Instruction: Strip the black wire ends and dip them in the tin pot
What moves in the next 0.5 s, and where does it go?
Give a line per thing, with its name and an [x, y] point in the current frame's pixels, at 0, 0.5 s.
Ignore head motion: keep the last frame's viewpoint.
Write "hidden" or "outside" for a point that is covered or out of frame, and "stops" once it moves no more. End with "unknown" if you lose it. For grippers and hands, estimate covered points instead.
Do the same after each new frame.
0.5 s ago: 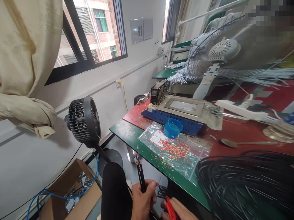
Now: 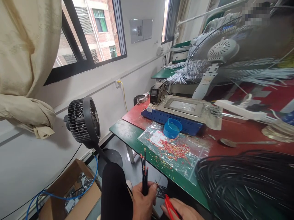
bunch of black wires with stripped ends: [145, 180] [139, 176]

